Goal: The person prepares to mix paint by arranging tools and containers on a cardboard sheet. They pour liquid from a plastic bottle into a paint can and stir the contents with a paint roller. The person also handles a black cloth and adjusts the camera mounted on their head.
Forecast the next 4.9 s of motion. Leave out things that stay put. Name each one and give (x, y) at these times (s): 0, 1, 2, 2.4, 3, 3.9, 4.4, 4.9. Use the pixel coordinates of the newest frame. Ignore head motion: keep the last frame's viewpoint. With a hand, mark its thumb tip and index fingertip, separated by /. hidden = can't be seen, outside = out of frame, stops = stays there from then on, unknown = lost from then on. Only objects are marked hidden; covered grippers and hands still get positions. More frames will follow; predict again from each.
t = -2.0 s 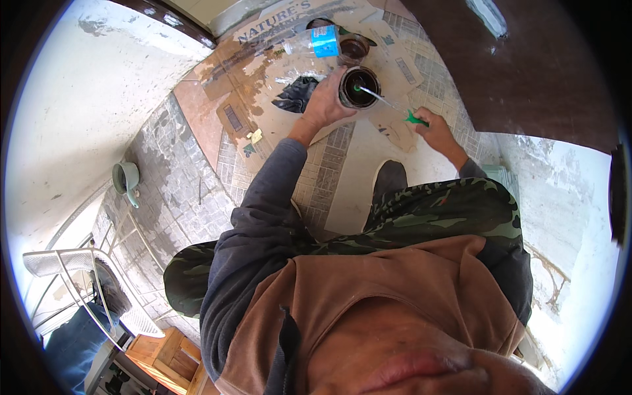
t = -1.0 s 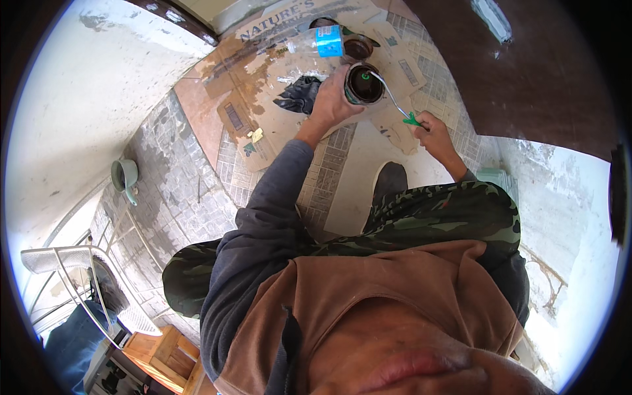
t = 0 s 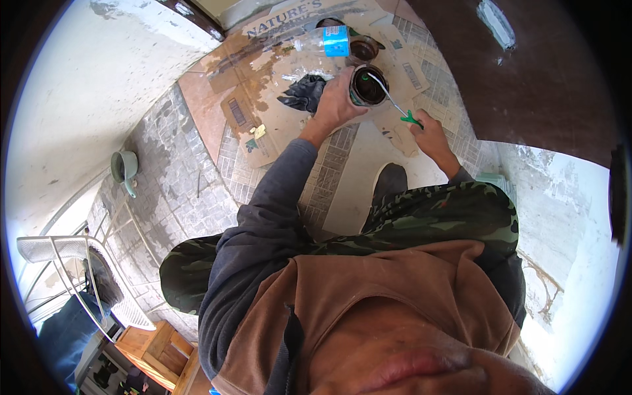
small paint roller with green handle: (396, 106) (397, 126) (394, 119) (392, 117) (389, 114) (395, 113) (393, 110) (407, 104)
right hand: (411, 125)/(416, 121) (401, 152)/(401, 153) (399, 146)/(400, 145) (400, 146)/(403, 143) (398, 142)/(397, 141) (406, 139)/(406, 138) (406, 132)/(407, 129) (418, 133)/(419, 128)

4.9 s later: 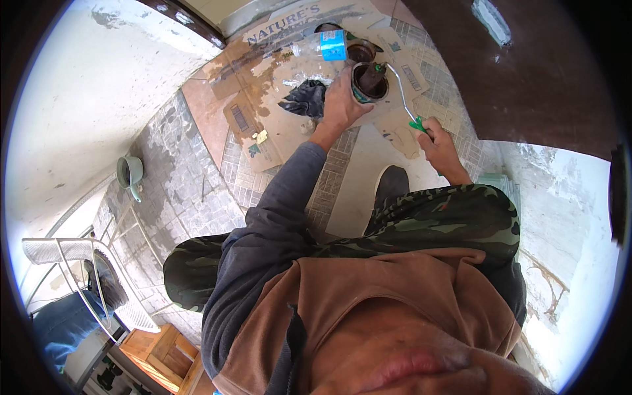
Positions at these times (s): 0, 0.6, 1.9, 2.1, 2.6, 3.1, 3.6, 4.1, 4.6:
small paint roller with green handle: (406, 106) (405, 106) (401, 108) (399, 105) (395, 108) (406, 107) (407, 100) (387, 102) (388, 104)
right hand: (418, 135)/(419, 130) (419, 136)/(418, 132) (417, 138)/(417, 136) (415, 132)/(417, 130) (411, 137)/(411, 134) (421, 135)/(421, 135) (422, 128)/(424, 126) (408, 123)/(411, 121) (406, 127)/(412, 125)

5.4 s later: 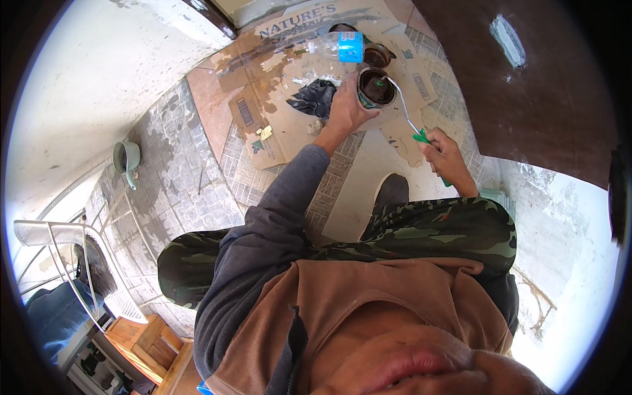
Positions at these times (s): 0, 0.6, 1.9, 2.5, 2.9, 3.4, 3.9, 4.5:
small paint roller with green handle: (408, 118) (412, 109) (395, 119) (394, 122) (405, 117) (394, 121) (405, 110) (411, 110)
right hand: (423, 146)/(425, 146) (426, 136)/(427, 132) (412, 140)/(417, 137) (408, 148)/(413, 146) (421, 146)/(423, 145) (407, 147)/(412, 145) (419, 137)/(423, 138) (423, 138)/(423, 138)

